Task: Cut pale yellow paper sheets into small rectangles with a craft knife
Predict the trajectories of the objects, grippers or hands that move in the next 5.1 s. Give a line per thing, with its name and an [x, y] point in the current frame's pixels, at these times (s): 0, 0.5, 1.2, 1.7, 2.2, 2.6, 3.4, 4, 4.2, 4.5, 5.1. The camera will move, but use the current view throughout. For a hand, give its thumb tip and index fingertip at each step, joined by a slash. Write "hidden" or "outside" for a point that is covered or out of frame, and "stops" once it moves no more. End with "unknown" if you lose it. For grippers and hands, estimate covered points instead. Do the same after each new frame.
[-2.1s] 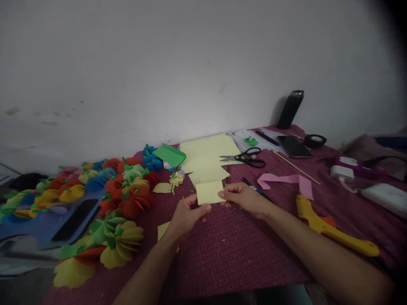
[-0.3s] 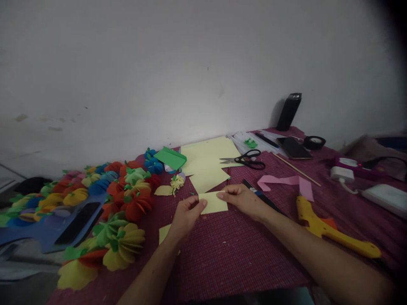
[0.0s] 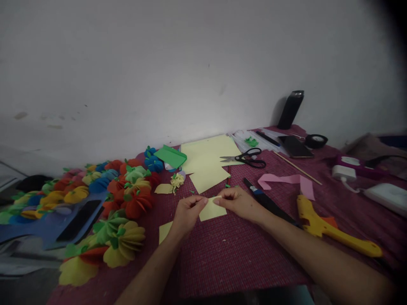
small folded pale yellow paper: [212, 209] [211, 216] [205, 223] [194, 224] [161, 240] [169, 239] stops
left hand: [208, 200]/[211, 204] [207, 204]/[209, 208] [194, 209]/[196, 197] [195, 226]/[193, 219] [157, 236]/[150, 219] [164, 232]/[162, 216] [188, 244]/[182, 218] [185, 252]/[179, 220] [186, 247]/[179, 219] [193, 245]/[185, 216] [196, 247]/[184, 216]
right hand: [216, 200]/[217, 206] [219, 203]/[218, 208] [214, 208]/[216, 212] [208, 217]/[206, 219] [207, 227]/[208, 232] [206, 230]/[209, 235] [207, 235]/[208, 240] stops

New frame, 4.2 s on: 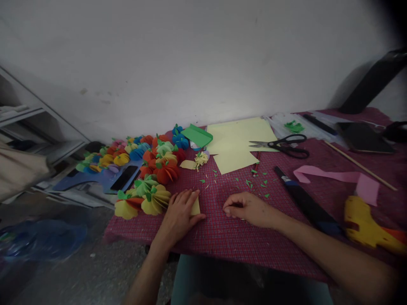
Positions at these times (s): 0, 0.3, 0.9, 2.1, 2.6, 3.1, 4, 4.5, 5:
medium pale yellow paper sheet: [235, 160] [235, 160] [235, 160] [229, 156] [223, 180] [232, 181] [232, 191] stops
left hand: [204, 215]/[200, 192] [212, 215]/[207, 190] [214, 217]/[206, 190] [198, 208]/[202, 192] [213, 178]/[216, 174] [223, 180]/[228, 180] [217, 182]/[222, 177] [223, 181]/[217, 168] [224, 182]/[219, 167]
right hand: [226, 211]/[225, 215] [226, 210]/[226, 215] [226, 210]/[225, 215] [239, 164]/[238, 165] [247, 178]/[238, 167] [242, 180]/[238, 187] [248, 184]/[243, 185] [243, 183]/[239, 181] [241, 187]/[247, 198]

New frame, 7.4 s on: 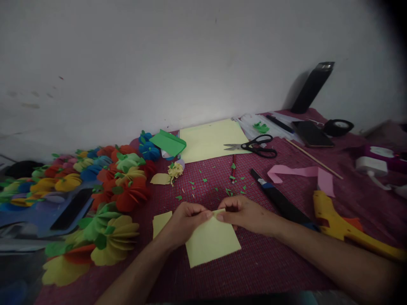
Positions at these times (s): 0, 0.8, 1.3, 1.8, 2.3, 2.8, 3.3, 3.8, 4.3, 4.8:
medium pale yellow paper sheet: [212, 240] [217, 219] [210, 201] [210, 201] [210, 217] [208, 250] [208, 248] [210, 240] [214, 247] [226, 219]
left hand: [214, 213]/[210, 227] [200, 202]/[199, 214] [203, 203]/[203, 210] [204, 203]/[204, 209] [202, 203]/[203, 197] [218, 226]/[213, 238] [216, 220]/[219, 226] [212, 219]/[211, 229] [217, 222]/[212, 234] [204, 208]/[204, 221]
right hand: [218, 217]/[222, 223] [229, 197]/[233, 203] [226, 200]/[229, 210] [226, 204]/[227, 214] [226, 219]/[231, 228] [228, 245]/[232, 254] [229, 246]/[234, 253] [230, 238]/[235, 246] [225, 223]/[229, 229] [234, 193]/[236, 200]

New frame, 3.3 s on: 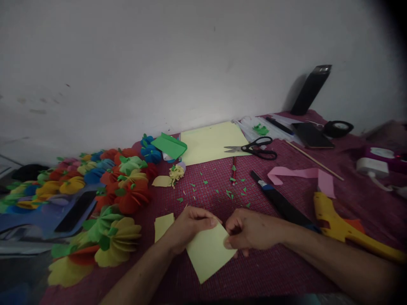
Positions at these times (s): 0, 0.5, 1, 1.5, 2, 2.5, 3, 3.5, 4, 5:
medium pale yellow paper sheet: [210, 250] [212, 242] [216, 248] [227, 221] [214, 202] [213, 196] [212, 198] [209, 219] [209, 226] [227, 223]
left hand: [217, 222]/[220, 228] [214, 221]/[213, 230] [218, 223]/[214, 236] [205, 210]/[206, 223] [207, 206]/[209, 218] [204, 206]/[205, 216] [206, 211]/[207, 214] [202, 204]/[208, 210] [207, 207]/[209, 217] [205, 209]/[206, 220]
right hand: [230, 247]/[235, 255] [231, 240]/[237, 248] [226, 225]/[230, 231] [234, 195]/[237, 201] [230, 192]/[228, 200] [227, 204]/[228, 211] [227, 207]/[229, 213] [225, 223]/[230, 229] [226, 228]/[228, 235] [231, 197]/[235, 208]

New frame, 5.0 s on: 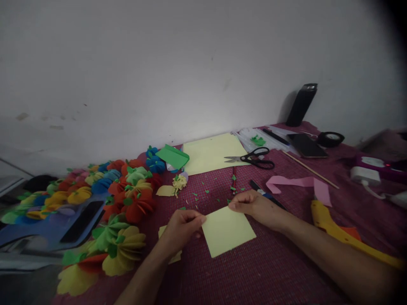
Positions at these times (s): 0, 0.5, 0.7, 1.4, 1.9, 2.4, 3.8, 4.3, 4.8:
medium pale yellow paper sheet: [227, 230] [222, 243] [221, 252] [221, 258] [224, 269] [232, 239] [219, 254] [223, 267] [218, 217]
left hand: [206, 217]/[208, 228] [211, 216]/[213, 230] [219, 226]/[215, 241] [217, 233]/[216, 246] [223, 244]/[218, 259] [198, 215]/[200, 225] [213, 231]/[210, 248] [216, 237]/[212, 250] [206, 221]/[207, 221]
right hand: [230, 205]/[235, 216] [224, 215]/[228, 227] [221, 222]/[227, 234] [230, 222]/[231, 228] [225, 240]/[223, 244] [233, 217]/[235, 223] [232, 233]/[232, 237] [228, 242]/[226, 243] [228, 204]/[229, 210]

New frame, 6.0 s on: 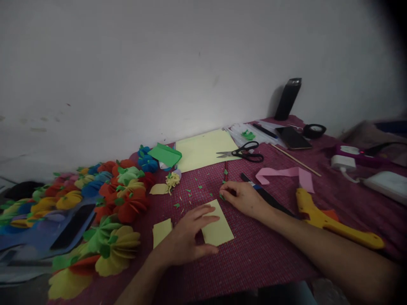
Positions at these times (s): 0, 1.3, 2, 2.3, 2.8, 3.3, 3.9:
black and blue craft knife: [264, 195] [264, 195] [261, 195] [267, 267] [248, 256] [248, 261] [250, 256]
left hand: [215, 249]/[218, 218] [203, 244]/[216, 230] [210, 232]/[213, 233] [209, 232]/[214, 233] [215, 233]/[226, 216] [222, 234]/[228, 214] [226, 239]/[229, 214]
right hand: [224, 191]/[222, 195] [223, 242]/[219, 240] [264, 208]/[261, 195] [289, 301]/[258, 266] [266, 287]/[243, 259] [266, 288]/[242, 257] [272, 278]/[247, 249]

